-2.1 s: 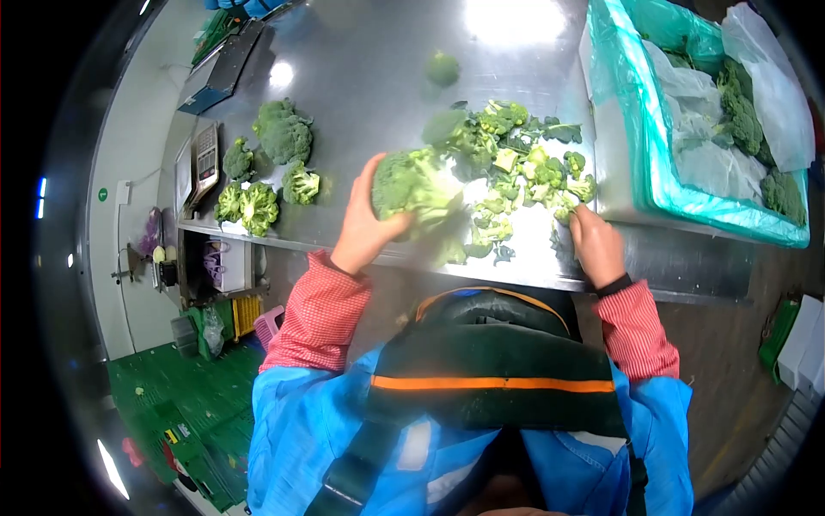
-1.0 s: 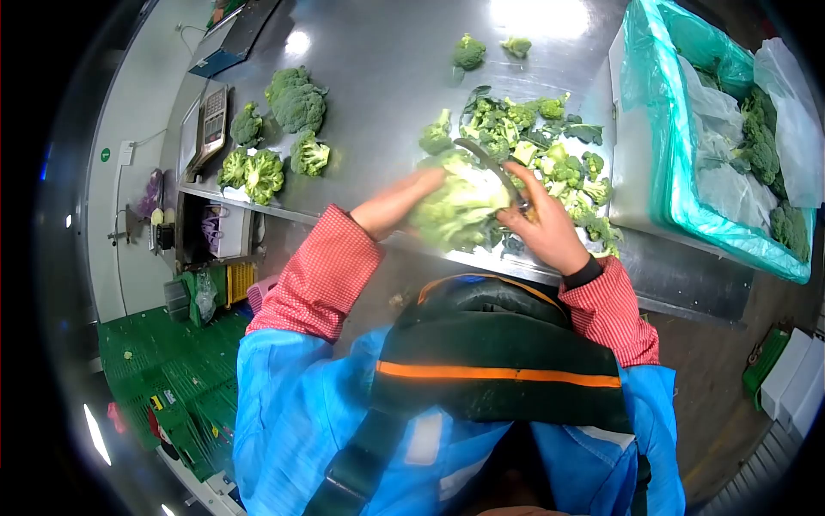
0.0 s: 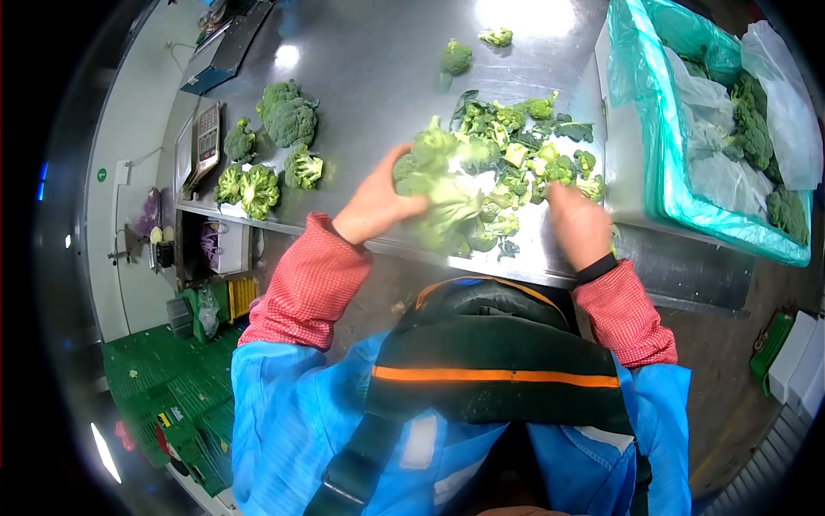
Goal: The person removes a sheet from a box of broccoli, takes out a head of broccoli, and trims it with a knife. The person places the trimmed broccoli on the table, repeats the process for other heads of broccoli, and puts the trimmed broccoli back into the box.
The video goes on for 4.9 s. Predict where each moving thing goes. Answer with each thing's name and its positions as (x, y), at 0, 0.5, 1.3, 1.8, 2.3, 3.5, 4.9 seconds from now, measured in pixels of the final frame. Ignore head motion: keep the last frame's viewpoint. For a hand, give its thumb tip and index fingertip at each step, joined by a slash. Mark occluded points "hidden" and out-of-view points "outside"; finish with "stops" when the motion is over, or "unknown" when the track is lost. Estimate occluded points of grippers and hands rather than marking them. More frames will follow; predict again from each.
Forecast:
curved knife: (547, 184) (517, 212) hidden hidden hidden (557, 169) hidden
head of broccoli: (436, 193) (305, 163) (281, 165) (267, 167) stops
head of broccoli: (753, 135) (753, 135) (753, 135) (757, 149) (748, 73) (428, 169) (491, 193)
left hand: (422, 204)/(417, 154) (270, 165)/(292, 161) (742, 155)/(746, 129) (749, 143)/(770, 145) (759, 59)/(744, 42) (412, 189)/(397, 149) (460, 203)/(451, 148)
right hand: (560, 197)/(562, 190) (535, 234)/(537, 232) (606, 271)/(609, 270) (666, 282)/(665, 277) (640, 295)/(643, 288) (559, 198)/(560, 190) (520, 176)/(496, 167)

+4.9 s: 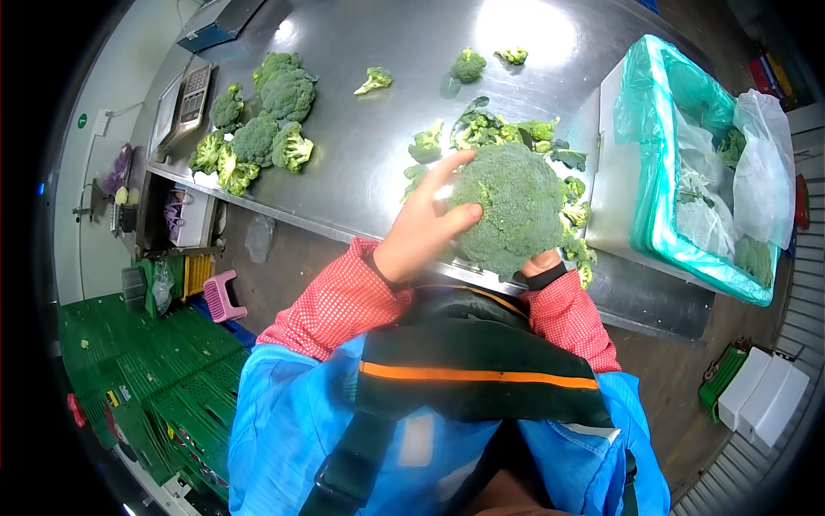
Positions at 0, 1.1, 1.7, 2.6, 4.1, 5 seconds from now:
curved knife: hidden (551, 171) (499, 175) hidden (615, 256) (529, 191)
head of broccoli: (507, 206) (499, 193) (398, 159) hidden (306, 6) (306, 6)
head of broccoli: (753, 259) (753, 259) (753, 259) (753, 259) (573, 155) (468, 189)
left hand: (482, 212)/(474, 156) (492, 205)/(473, 149) (357, 147)/(349, 126) (746, 252)/(767, 234) (586, 134)/(587, 136) (466, 193)/(441, 169)
right hand: (526, 194)/(501, 181) (546, 194)/(534, 201) (490, 208)/(495, 186) (578, 286)/(574, 270) (602, 278)/(599, 270) (533, 219)/(538, 219)

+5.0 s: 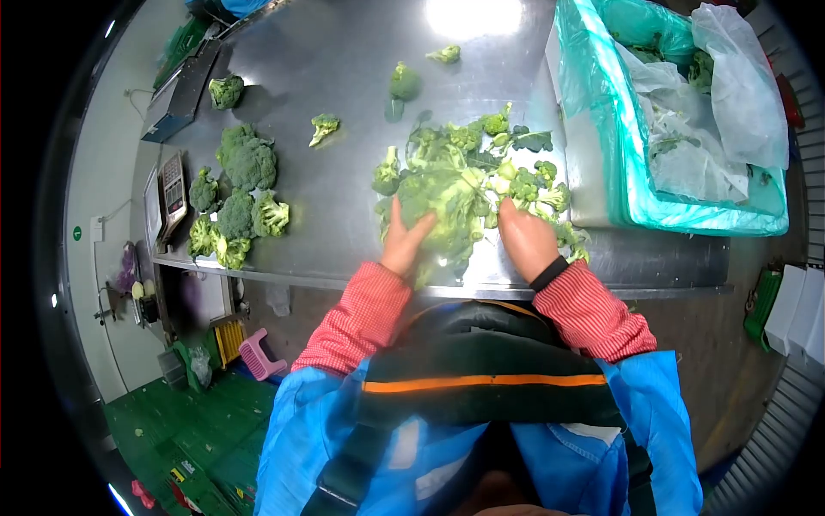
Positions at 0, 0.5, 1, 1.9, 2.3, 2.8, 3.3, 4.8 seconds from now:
curved knife: (494, 193) (498, 180) (496, 167) (482, 199) (512, 152) (485, 169) (469, 219) (472, 195)
head of broccoli: (438, 206) (418, 201) (448, 186) (396, 203) (444, 202) (432, 200) (405, 200) (404, 226)
left hand: (431, 217)/(405, 196) (390, 188)/(409, 186) (453, 216)/(414, 161) (383, 213)/(361, 165) (396, 209)/(392, 182) (417, 208)/(399, 164) (395, 206)/(381, 157) (382, 241)/(373, 191)
right hand: (506, 220)/(511, 218) (505, 210)/(514, 197) (492, 206)/(490, 200) (489, 230)/(494, 205) (489, 188)/(487, 180) (487, 205)/(478, 198) (510, 221)/(514, 221) (459, 202)/(472, 183)

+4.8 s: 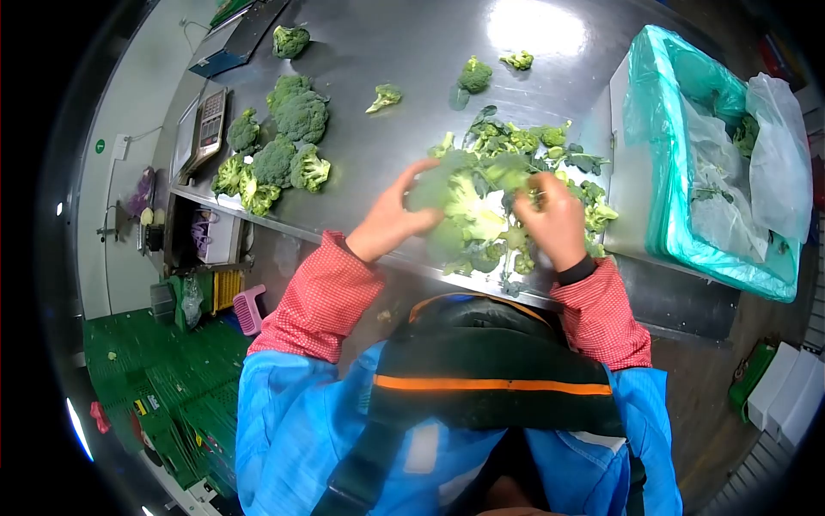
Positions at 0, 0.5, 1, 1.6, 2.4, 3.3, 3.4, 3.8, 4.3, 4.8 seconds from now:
curved knife: (528, 193) (551, 160) (503, 161) (410, 245) (431, 259) (433, 272) (434, 270) (431, 298) (432, 293) (433, 292)
head of broccoli: (456, 206) (486, 197) (452, 202) (401, 309) (432, 329) (434, 335) (435, 334) (433, 350) stops
left hand: (438, 214)/(437, 164) (414, 165)/(442, 183) (460, 254)/(409, 184) (413, 349)/(361, 328) (455, 383)/(399, 370) (452, 382)/(403, 366) stops
right hand: (515, 196)/(531, 183) (533, 187)/(531, 199) (487, 206)/(480, 208) (421, 274)/(433, 273) (447, 284)/(455, 279) (446, 296)/(453, 289) (447, 294)/(453, 286) (442, 325)/(450, 315) (444, 316)/(450, 307) (447, 314)/(453, 307)

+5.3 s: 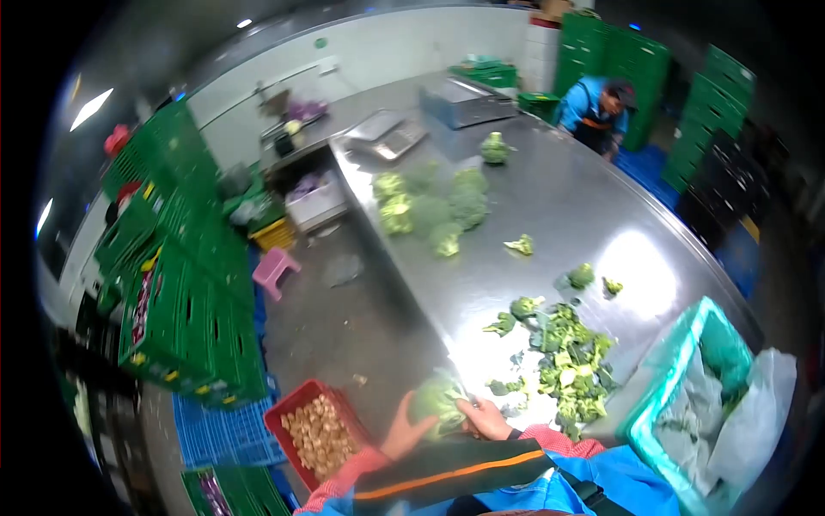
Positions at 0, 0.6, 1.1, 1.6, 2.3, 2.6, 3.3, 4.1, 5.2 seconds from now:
curved knife: (460, 387) (490, 375) (509, 358) (514, 360) (517, 361) (513, 362) (547, 364) (550, 376) hidden
head of broccoli: (438, 404) (462, 392) (471, 375) (474, 378) (481, 378) (477, 379) (457, 257) (440, 177) (440, 177)
translucent white sheet: (757, 419) (757, 419) (757, 419) (757, 419) (757, 419) (757, 419) (757, 419) (757, 419) (748, 447)
left hand: (434, 417)/(414, 392) (457, 400)/(444, 372) (469, 390)/(460, 350) (473, 391)/(465, 355) unknown
right hand: (459, 402)/(458, 400) (483, 391)/(485, 381) (500, 382)/(501, 372) (507, 383)/(506, 380) (509, 384)/(509, 375) (506, 382)/(507, 375) (531, 383)/(529, 382) (535, 392)/(537, 391) (592, 492)/(597, 485)

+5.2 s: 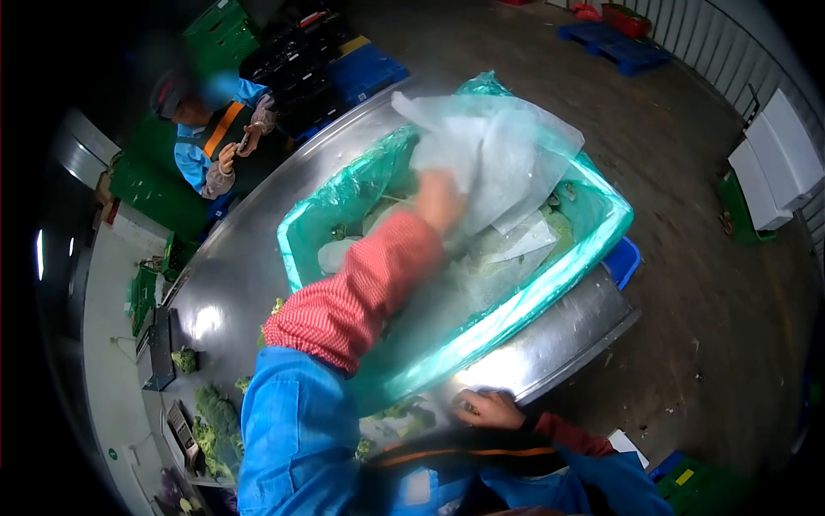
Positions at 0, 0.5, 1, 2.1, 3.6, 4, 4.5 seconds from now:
head of broccoli: hidden (434, 160) (444, 158) (256, 404) (309, 422) (313, 422) (288, 439)
translucent white sheet: (496, 155) (547, 202) stops
left hand: (461, 193)/(454, 172) (499, 276)/(514, 241) (447, 186)/(451, 135) (243, 410)/(255, 388) (302, 443)/(311, 429) (307, 444)/(311, 430) (281, 449)/(290, 433)
right hand: (459, 413)/(458, 399) (460, 404)/(458, 394) (459, 404)/(460, 390) (383, 453)/(379, 446) (371, 456)/(369, 449) (371, 456)/(365, 450) (364, 438)/(362, 432)

